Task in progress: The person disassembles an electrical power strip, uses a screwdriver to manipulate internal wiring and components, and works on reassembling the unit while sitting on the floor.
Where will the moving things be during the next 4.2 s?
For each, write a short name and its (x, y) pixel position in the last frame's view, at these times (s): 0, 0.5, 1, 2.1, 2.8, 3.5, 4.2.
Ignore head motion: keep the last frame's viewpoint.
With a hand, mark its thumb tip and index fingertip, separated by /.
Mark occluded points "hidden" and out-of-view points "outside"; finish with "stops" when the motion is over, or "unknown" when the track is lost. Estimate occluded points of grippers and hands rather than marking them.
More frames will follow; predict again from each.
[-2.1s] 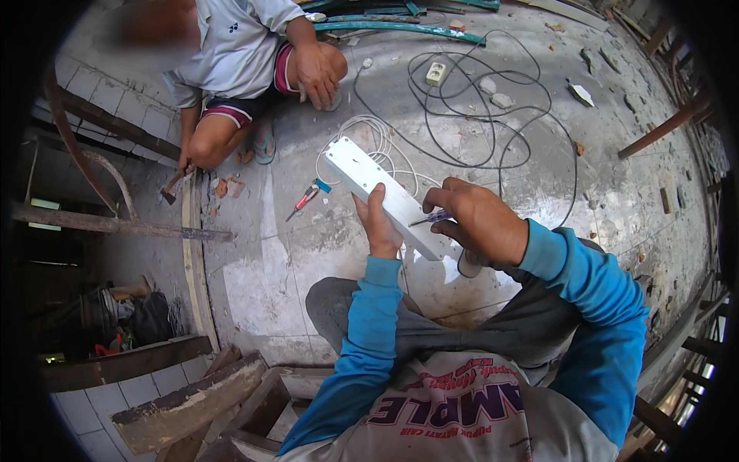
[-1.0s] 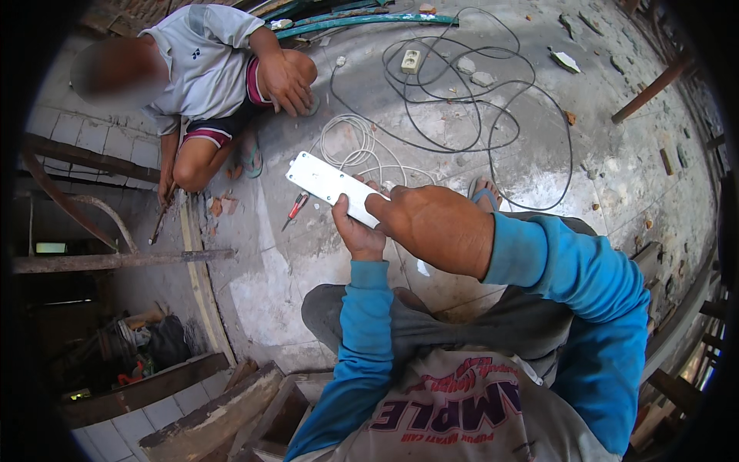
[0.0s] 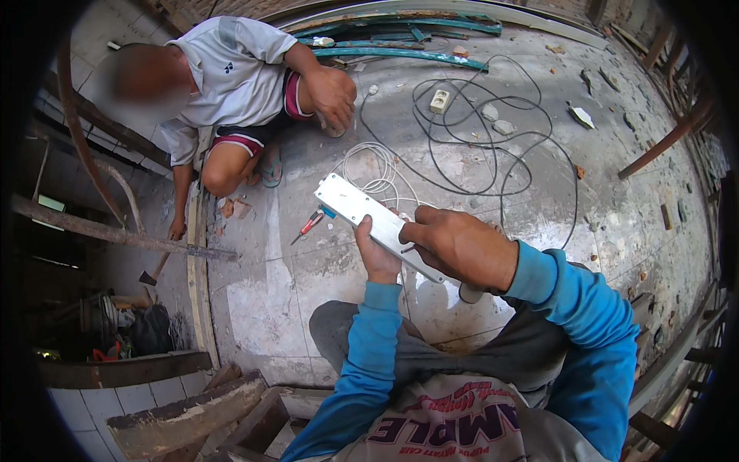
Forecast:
white power strip: (379, 224) (376, 225) (376, 224) (376, 225) (376, 226) (378, 225) (362, 234)
purple-handled screwdriver: (416, 245) (417, 246) (417, 247) (419, 248) (420, 248) (425, 244) (465, 251)
left hand: (364, 217)/(381, 204) (364, 217)/(377, 203) (365, 218)/(378, 203) (362, 220)/(378, 204) (363, 219)/(377, 204) (363, 218)/(374, 202) (334, 226)/(336, 199)
right hand: (418, 250)/(407, 232) (421, 251)/(415, 235) (422, 256)/(410, 237) (430, 254)/(419, 235) (430, 252)/(418, 232) (439, 250)/(426, 236) (474, 252)/(478, 243)

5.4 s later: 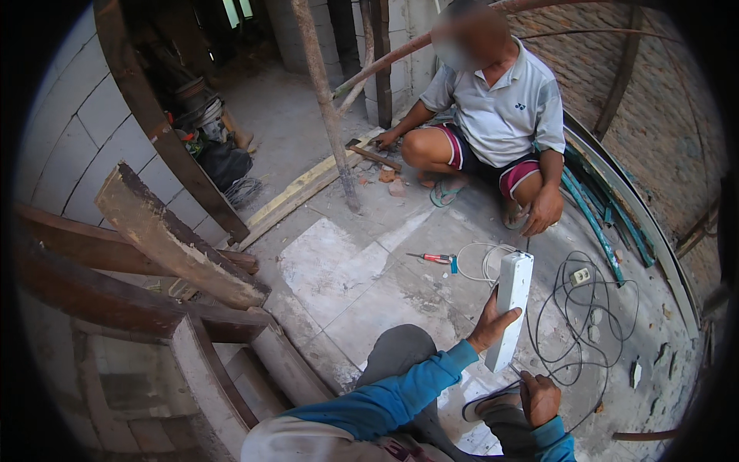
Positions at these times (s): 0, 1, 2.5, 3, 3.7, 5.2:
white power strip: (509, 312) (514, 317) (496, 307) stops
purple-handled screwdriver: (522, 377) (527, 379) (532, 367) (535, 367) (540, 370) (541, 370)
left hand: (517, 311)/(514, 283) (523, 316)/(518, 287) (496, 296)/(495, 284) (495, 293)/(499, 290) stops
right hand: (523, 383)/(527, 375) (525, 384)/(531, 384) (533, 372)/(545, 369) (540, 371)/(545, 369) (539, 372)/(545, 367) (543, 372)/(549, 364)

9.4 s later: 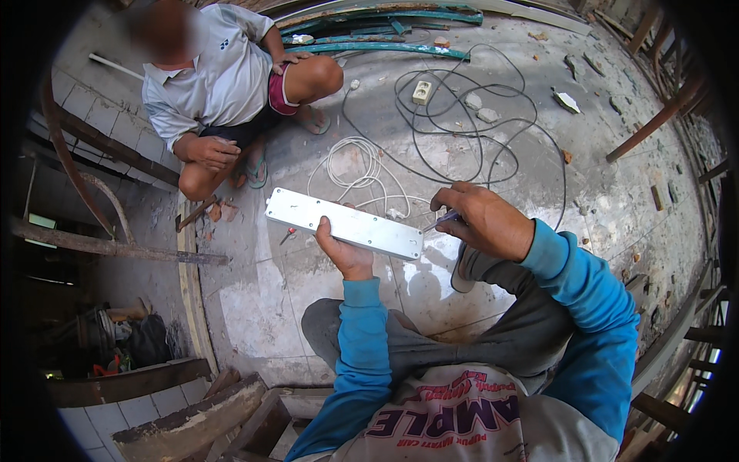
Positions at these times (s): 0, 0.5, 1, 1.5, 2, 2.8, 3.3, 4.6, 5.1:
white power strip: (344, 224) (342, 225) (345, 225) (343, 227) (343, 225) (360, 218) (374, 214) (380, 202) (348, 193)
purple-handled screwdriver: (445, 218) (443, 223) (441, 221) (442, 236) (437, 249) (446, 257) (455, 256) (430, 264) (423, 257)
left hand: (322, 219)/(330, 204) (320, 220)/(330, 203) (320, 220)/(331, 203) (315, 222)/(325, 204) (322, 221)/(329, 204) (354, 209)/(338, 195) (370, 205)/(351, 188) (402, 222)/(389, 202) (376, 218)/(368, 200)
right hand: (446, 223)/(442, 208) (451, 227)/(447, 210) (446, 224)/(439, 209) (451, 239)/(443, 226) (440, 253)/(448, 242) (449, 259)/(449, 253) (457, 250)/(452, 255) (438, 273)/(429, 266) (429, 264)/(419, 254)

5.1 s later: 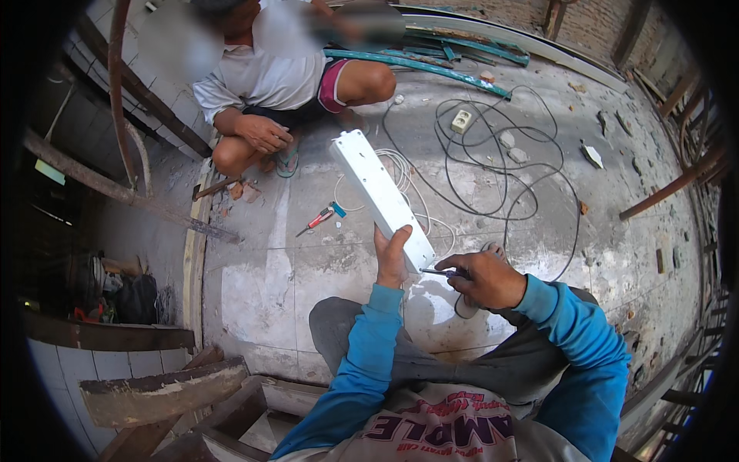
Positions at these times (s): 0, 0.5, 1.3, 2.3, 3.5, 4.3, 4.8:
white power strip: (385, 200) (366, 206) (377, 202) (399, 200) (390, 201) (386, 199) (372, 205)
left hand: (407, 229)/(401, 211) (388, 230)/(386, 201) (400, 227)/(390, 208) (416, 227)/(405, 205) (406, 224)/(396, 205) (406, 227)/(396, 205) (395, 229)/(394, 207)
right hand: (451, 280)/(442, 270) (445, 294)/(446, 280) (442, 276)/(442, 271) (446, 278)/(457, 278) (443, 273)/(449, 264) (447, 275)/(448, 260) (433, 268)/(443, 250)

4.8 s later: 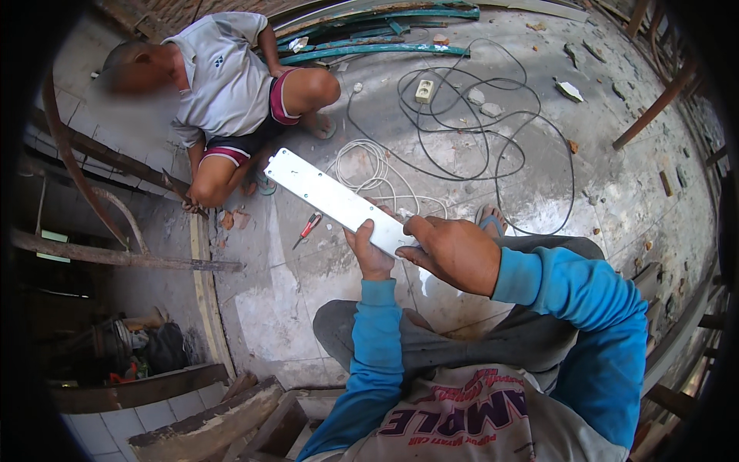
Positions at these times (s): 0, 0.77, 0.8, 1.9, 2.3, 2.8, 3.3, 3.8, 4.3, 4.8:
right hand: (410, 254)/(417, 233) (414, 264)/(407, 248) (414, 264)/(406, 247) (422, 256)/(410, 241) (422, 256)/(410, 241) (425, 257)/(412, 239) (411, 257)/(397, 239) (411, 261)/(398, 242) (419, 260)/(411, 237) (424, 258)/(415, 241)

